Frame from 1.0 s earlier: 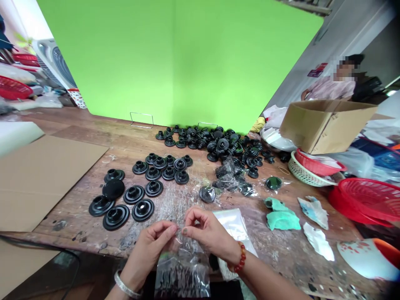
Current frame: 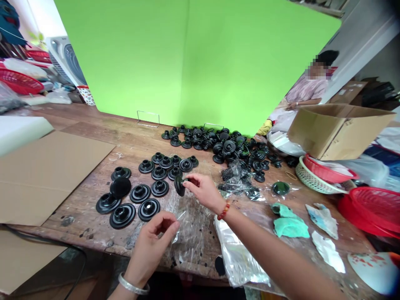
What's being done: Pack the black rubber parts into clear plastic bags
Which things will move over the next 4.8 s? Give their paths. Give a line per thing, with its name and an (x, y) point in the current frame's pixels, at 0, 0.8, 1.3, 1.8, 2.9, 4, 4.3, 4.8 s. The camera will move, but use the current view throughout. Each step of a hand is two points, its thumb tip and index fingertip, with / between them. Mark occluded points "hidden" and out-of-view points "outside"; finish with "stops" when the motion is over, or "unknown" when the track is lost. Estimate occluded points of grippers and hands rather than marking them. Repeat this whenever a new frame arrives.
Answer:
clear plastic bag: (186, 238) (184, 256) (186, 249) (186, 254) hidden hidden (213, 179) (213, 179)
black rubber disc: (180, 184) (188, 225) (188, 233) (189, 247) hidden hidden (213, 179) (213, 179)
black rubber disc: (193, 161) (193, 161) (193, 161) (193, 161) (193, 161) (181, 183) (177, 190) (178, 191)
left hand: (180, 223)/(178, 226) (188, 221)/(182, 224) (187, 225)/(184, 230) (187, 227)/(183, 234) (190, 229)/(191, 228) (183, 233)/(190, 234) (183, 233)/(190, 234) (186, 231)/(191, 231)
right hand: (183, 184)/(181, 184) (198, 223)/(199, 223) (198, 224)/(200, 227) (196, 222)/(199, 226) (197, 168)/(193, 169) unknown

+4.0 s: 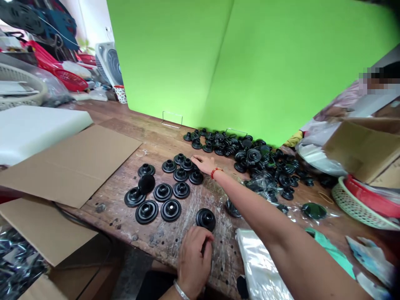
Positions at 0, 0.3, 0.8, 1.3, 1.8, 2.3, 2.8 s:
clear plastic bag: hidden hidden hidden (264, 273) (267, 276) (231, 274) (208, 276)
black rubber disc: (202, 187) (198, 194) stops
left hand: (206, 241)/(214, 244) (206, 241)/(213, 243) (208, 239)/(214, 240) (213, 240)/(212, 241) (210, 239)/(212, 235) (232, 252)/(229, 241) (206, 237)/(197, 257)

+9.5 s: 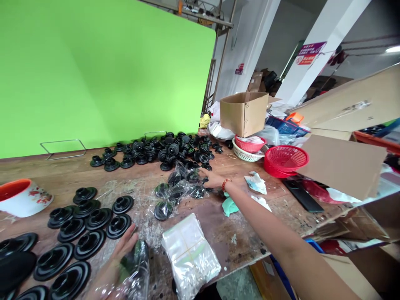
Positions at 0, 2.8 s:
black rubber disc: (132, 260) (118, 296)
clear plastic bag: (132, 271) outside
green cloth: (229, 204) (207, 232)
bagged black rubber disc: (200, 178) (181, 198)
left hand: (143, 232)/(138, 223) (120, 273)/(118, 267)
right hand: (201, 183)/(199, 174) (206, 239)/(205, 225)

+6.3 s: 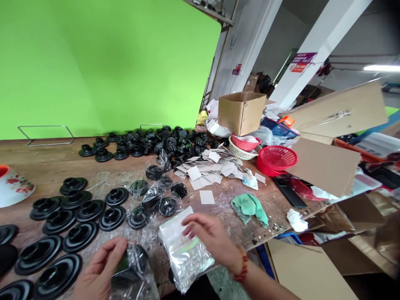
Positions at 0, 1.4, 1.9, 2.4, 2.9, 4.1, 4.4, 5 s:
black rubber disc: (130, 265) (122, 289) outside (130, 285) (130, 285) (21, 281) (122, 248) (138, 209)
clear plastic bag: (133, 273) (131, 292) outside (128, 292) (130, 285) (25, 285) (122, 248) (138, 209)
left hand: (135, 242)/(127, 240) (113, 268)/(116, 268) (104, 269)/(97, 284) (111, 276)/(114, 247) outside/(133, 274) outside/(21, 262) (117, 243)/(122, 236) (148, 210)/(142, 193)
right hand: (191, 225)/(183, 223) (119, 272)/(125, 271) (149, 260)/(141, 271) (131, 276)/(138, 280) (136, 293)/(145, 294) (151, 247)/(153, 255) (172, 233)/(169, 237) (192, 235)/(187, 230)

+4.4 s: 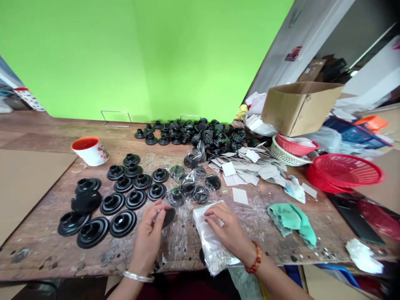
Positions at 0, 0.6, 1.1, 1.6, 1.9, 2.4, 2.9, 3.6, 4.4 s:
black rubber disc: (165, 217) (176, 189) stops
clear plastic bag: (165, 217) (176, 189) stops
black rubber disc: (123, 223) (123, 223) (123, 223) (123, 223) (123, 223) (152, 231) (175, 223) stops
clear plastic bag: hidden (216, 233) (219, 230) (161, 237) (129, 255) (131, 258) (163, 265) (174, 271) (171, 259)
left hand: (165, 211)/(167, 207) (188, 192)/(185, 175) (186, 248)/(188, 244) (162, 230)/(164, 219) (118, 248)/(125, 250) (116, 254)/(122, 256) (166, 244)/(162, 248) (158, 252)/(157, 263) (170, 246)/(172, 248)
right hand: (208, 217)/(205, 220) (226, 225)/(221, 220) (233, 212)/(226, 213) (182, 252)/(175, 256) (145, 226)/(144, 236) (151, 235)/(140, 235) (167, 271)/(164, 245) (190, 230)/(186, 242) (178, 223)/(180, 220)

